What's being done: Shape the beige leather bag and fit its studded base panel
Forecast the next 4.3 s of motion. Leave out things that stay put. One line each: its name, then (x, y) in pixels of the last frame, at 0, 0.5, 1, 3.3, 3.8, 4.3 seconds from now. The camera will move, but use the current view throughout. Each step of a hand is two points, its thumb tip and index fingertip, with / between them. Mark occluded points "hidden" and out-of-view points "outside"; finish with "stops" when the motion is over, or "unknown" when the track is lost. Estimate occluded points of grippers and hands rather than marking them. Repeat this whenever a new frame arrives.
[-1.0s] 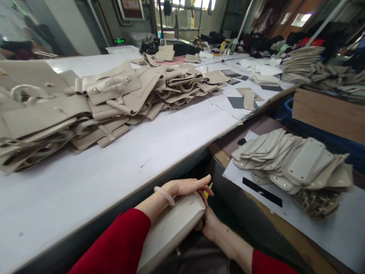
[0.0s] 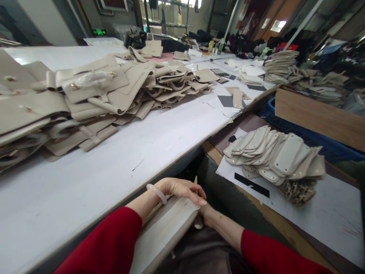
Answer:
beige leather bag: (164, 234) (166, 234) (165, 233) (168, 237) (169, 237) (172, 232)
yellow forked scraper tool: (197, 190) (218, 219) (213, 220) (193, 189) (203, 183) (198, 180)
left hand: (205, 209)/(206, 203) (201, 217)/(209, 196) (201, 214)/(205, 190) (187, 195)/(185, 207) (187, 197)/(174, 179) (187, 196)/(189, 184)
right hand: (188, 198)/(187, 201) (212, 216)/(217, 223) (203, 214)/(206, 222) (184, 191)/(190, 194) (192, 181)/(199, 180) (181, 183)/(189, 179)

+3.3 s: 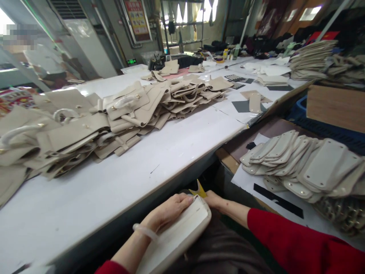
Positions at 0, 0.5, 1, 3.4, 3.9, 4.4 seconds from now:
yellow forked scraper tool: (201, 194) (209, 189) (205, 187) (129, 232) (121, 241) (126, 241)
left hand: (194, 199)/(193, 211) (195, 201)/(185, 184) (194, 199)/(198, 188) unknown
right hand: (194, 196)/(200, 200) (200, 186)/(209, 187) (190, 187)/(199, 184) (105, 252)/(125, 234) outside/(118, 246) (103, 271)/(123, 245)

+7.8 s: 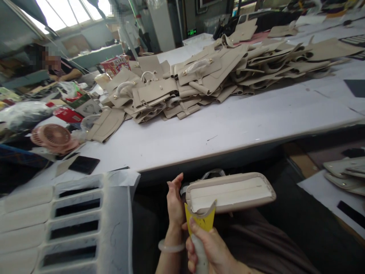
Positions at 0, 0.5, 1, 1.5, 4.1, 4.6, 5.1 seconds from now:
beige leather bag: hidden (234, 192) (237, 191) (239, 193) (198, 191) (217, 194) (231, 205)
yellow forked scraper tool: (201, 228) (207, 231) (212, 227) (230, 222) hidden (247, 122) (247, 122)
right hand: (193, 216)/(183, 227) (195, 214)/(189, 235) (200, 209)/(194, 229) (229, 214)/(221, 227) unknown

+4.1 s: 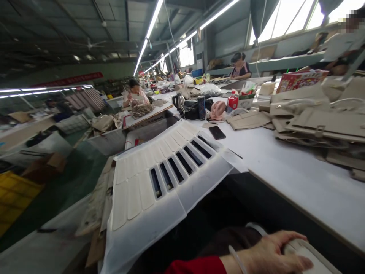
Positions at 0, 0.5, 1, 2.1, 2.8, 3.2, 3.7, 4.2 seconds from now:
beige leather bag: (311, 259) outside outside outside outside outside outside outside
left hand: (317, 270)/(304, 241) (312, 267)/(305, 239) (327, 234)/(327, 224) (315, 267)/(294, 265) (327, 253)/(301, 253) (334, 256)/(301, 253) unknown

